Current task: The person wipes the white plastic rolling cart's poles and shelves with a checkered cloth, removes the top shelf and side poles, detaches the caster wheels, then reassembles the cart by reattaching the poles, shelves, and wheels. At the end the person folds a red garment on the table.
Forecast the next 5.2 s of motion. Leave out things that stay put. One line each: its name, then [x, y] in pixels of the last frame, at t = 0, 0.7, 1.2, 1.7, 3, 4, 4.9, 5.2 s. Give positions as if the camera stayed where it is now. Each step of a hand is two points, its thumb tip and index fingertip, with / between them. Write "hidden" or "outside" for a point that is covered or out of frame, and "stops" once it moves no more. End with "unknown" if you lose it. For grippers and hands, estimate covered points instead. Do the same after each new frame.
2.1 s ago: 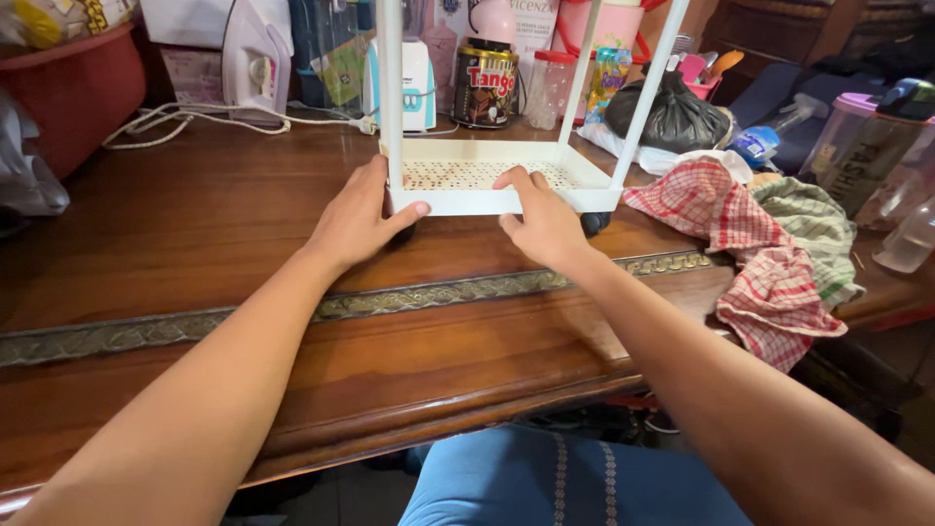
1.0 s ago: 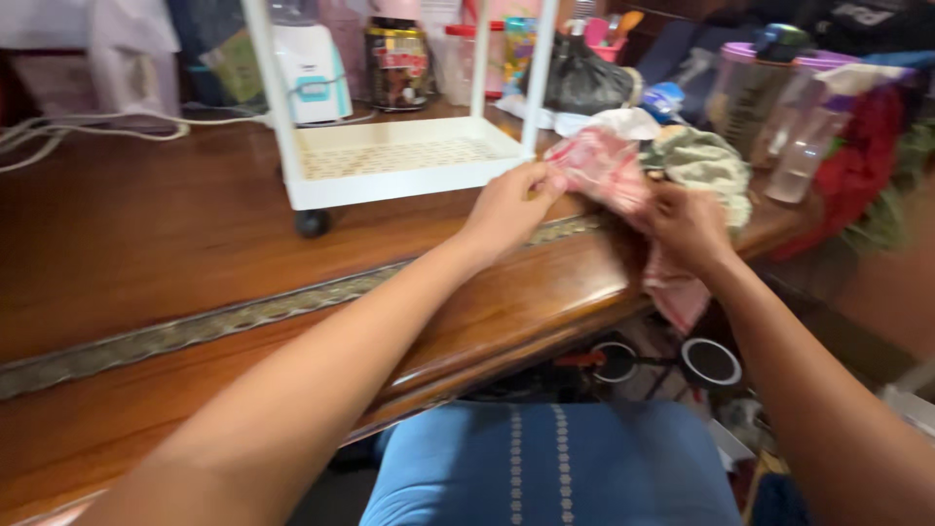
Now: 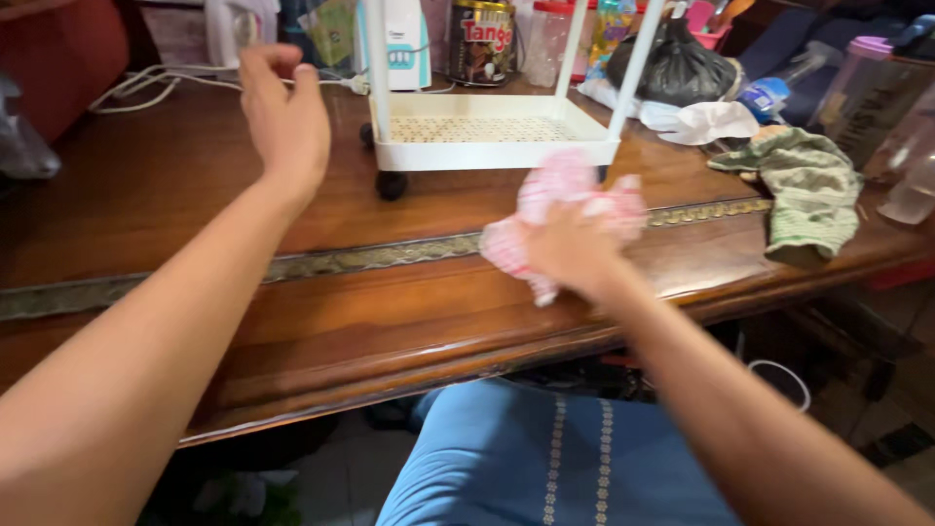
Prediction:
red and white checkered cloth: [560, 216] [268, 153] [226, 113] [86, 189] [785, 218] [622, 174] stops
left hand: [304, 71]/[293, 61] [127, 150]/[126, 155] [92, 125]/[93, 144] [79, 104]/[95, 114] [631, 214]/[626, 195] [443, 213]/[450, 218] outside outside
right hand: [540, 249]/[552, 237] [272, 189]/[282, 174] [211, 139]/[222, 123] [86, 220]/[69, 193] [775, 260]/[785, 251] [515, 196]/[518, 199] outside outside

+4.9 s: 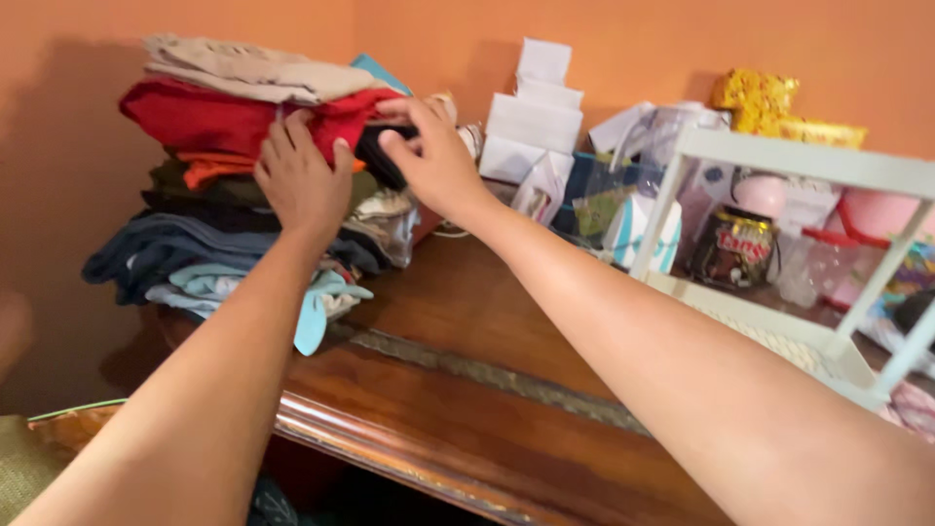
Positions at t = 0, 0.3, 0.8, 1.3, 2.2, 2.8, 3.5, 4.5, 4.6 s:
beige folded shorts: [263, 69] [263, 69] [275, 46] [371, 115] [579, 365] [570, 374] [820, 326] [773, 315] [770, 314]
left hand: [340, 145]/[303, 114] [351, 148]/[310, 118] [321, 103]/[292, 97] [207, 136]/[284, 101] [502, 314]/[486, 339] [513, 332]/[498, 331] [741, 288]/[788, 263] [793, 344]/[769, 316] [798, 347]/[754, 316]
right hand: [384, 137]/[383, 111] [326, 104]/[322, 40] outside/[361, 13] [542, 80]/[515, 77] [721, 343]/[709, 358] [637, 361]/[651, 348] [912, 301]/[907, 260] [783, 337]/[790, 320] [778, 345]/[772, 335]

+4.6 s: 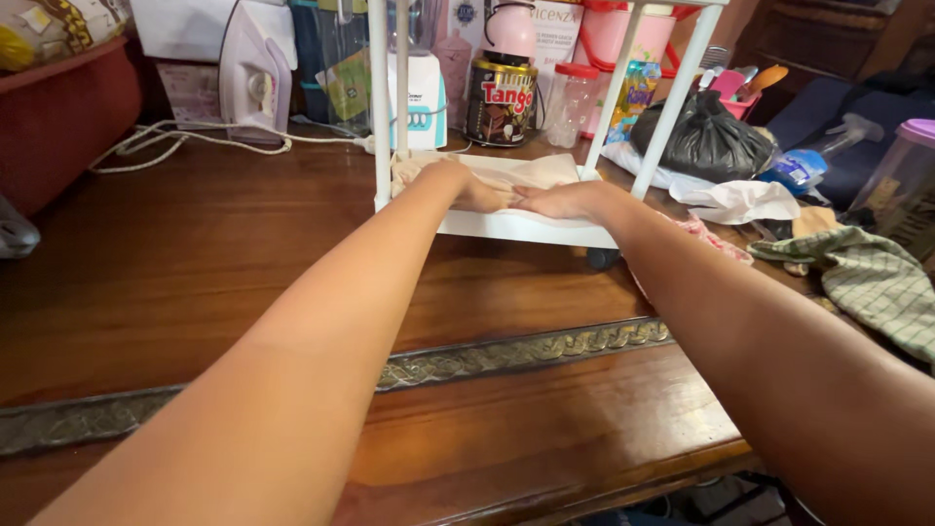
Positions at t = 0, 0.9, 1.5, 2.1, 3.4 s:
beige folded shorts: [494, 177] [490, 209] stops
left hand: [522, 208]/[483, 182] [83, 139]/[98, 106] unknown
right hand: [508, 208]/[506, 195] [192, 173]/[148, 99] unknown

